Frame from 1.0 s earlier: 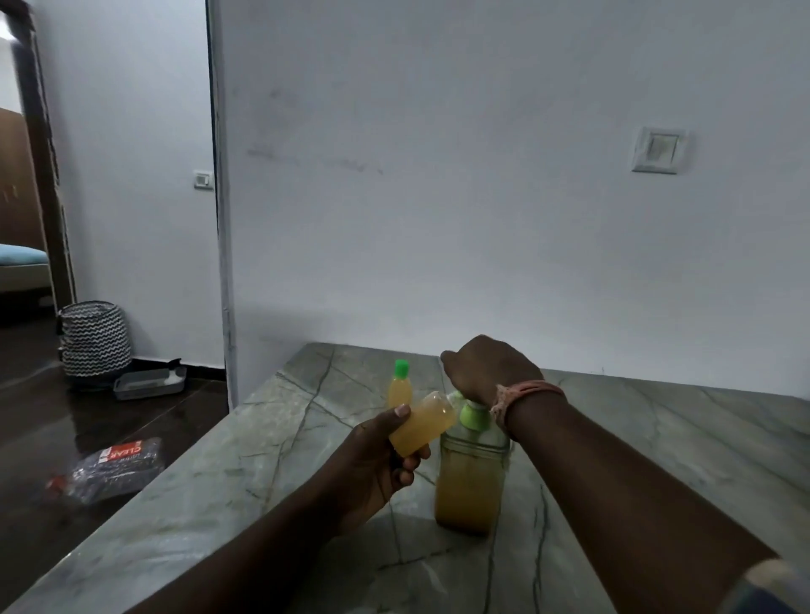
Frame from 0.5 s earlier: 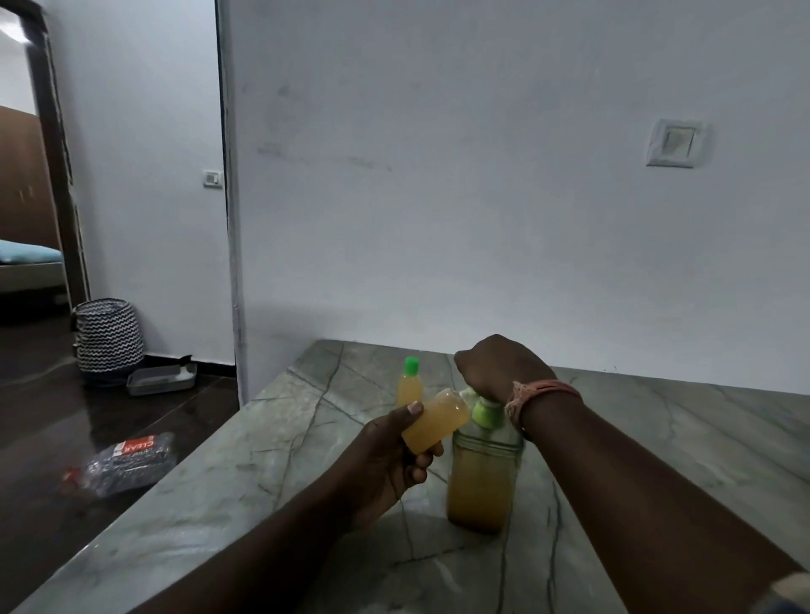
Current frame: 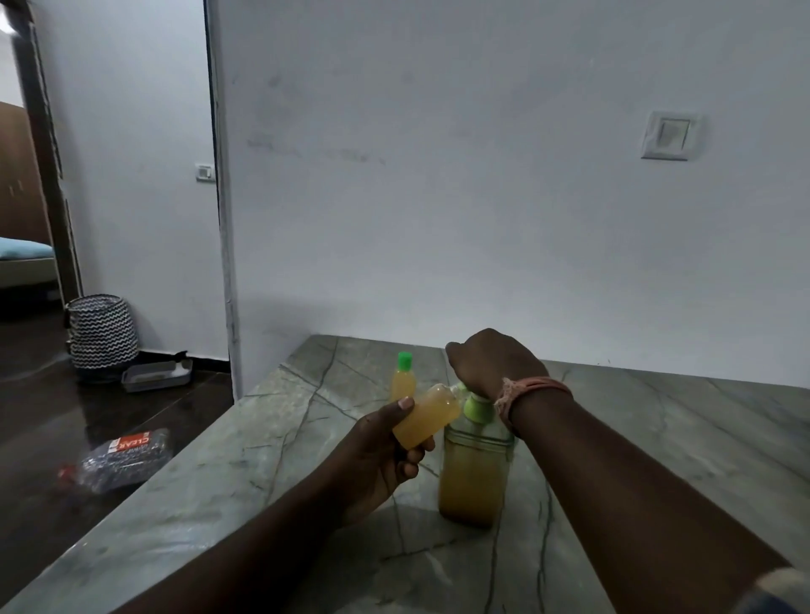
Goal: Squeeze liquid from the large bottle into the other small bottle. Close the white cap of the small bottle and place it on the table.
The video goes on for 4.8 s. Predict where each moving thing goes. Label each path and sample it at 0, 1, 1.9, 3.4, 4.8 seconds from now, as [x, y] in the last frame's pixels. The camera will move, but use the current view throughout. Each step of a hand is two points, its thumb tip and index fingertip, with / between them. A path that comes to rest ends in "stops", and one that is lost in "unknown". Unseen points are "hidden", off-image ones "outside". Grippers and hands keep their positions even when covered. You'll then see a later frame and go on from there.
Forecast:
small clear bottle of orange liquid: [427, 417] [429, 414] [428, 417] [428, 417] [333, 376]
large bottle with green pump: [475, 467] [476, 465] [477, 466] [475, 467] [438, 455]
left hand: [411, 405]/[429, 415] [414, 402]/[429, 412] [416, 407]/[430, 415] [413, 410]/[431, 418] [318, 377]/[333, 371]
right hand: [457, 346]/[467, 370] [456, 353]/[465, 372] [455, 353]/[465, 370] [458, 354]/[466, 372] [381, 373]/[380, 362]

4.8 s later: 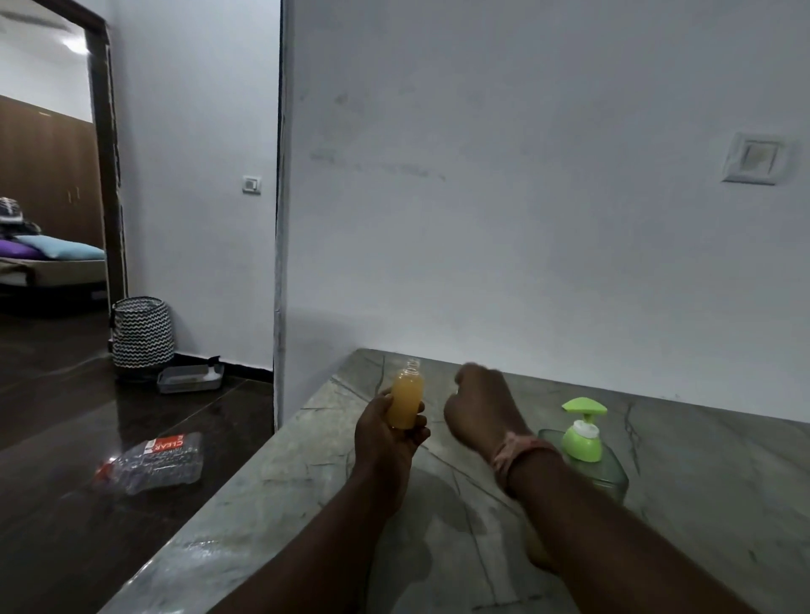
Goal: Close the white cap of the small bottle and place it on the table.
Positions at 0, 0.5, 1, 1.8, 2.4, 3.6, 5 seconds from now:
small clear bottle of orange liquid: [405, 396] [429, 395] [437, 400] [441, 400] [445, 403] [497, 410] [522, 424]
small white bottle cap: hidden hidden [450, 357] [454, 360] [456, 363] [511, 374] [542, 407]
large bottle with green pump: [582, 487] [582, 487] [582, 487] [582, 487] [582, 487] [582, 487] [621, 549]
left hand: [391, 396]/[404, 391] [412, 392]/[423, 391] [423, 396]/[431, 390] [422, 398]/[433, 387] [430, 398]/[441, 393] [469, 412]/[474, 395] [585, 536]/[587, 457]
right hand: [460, 396]/[456, 384] [439, 346]/[442, 340] [453, 357]/[439, 352] [464, 352]/[447, 341] [445, 362]/[455, 355] [509, 379]/[514, 379] [610, 530]/[587, 443]

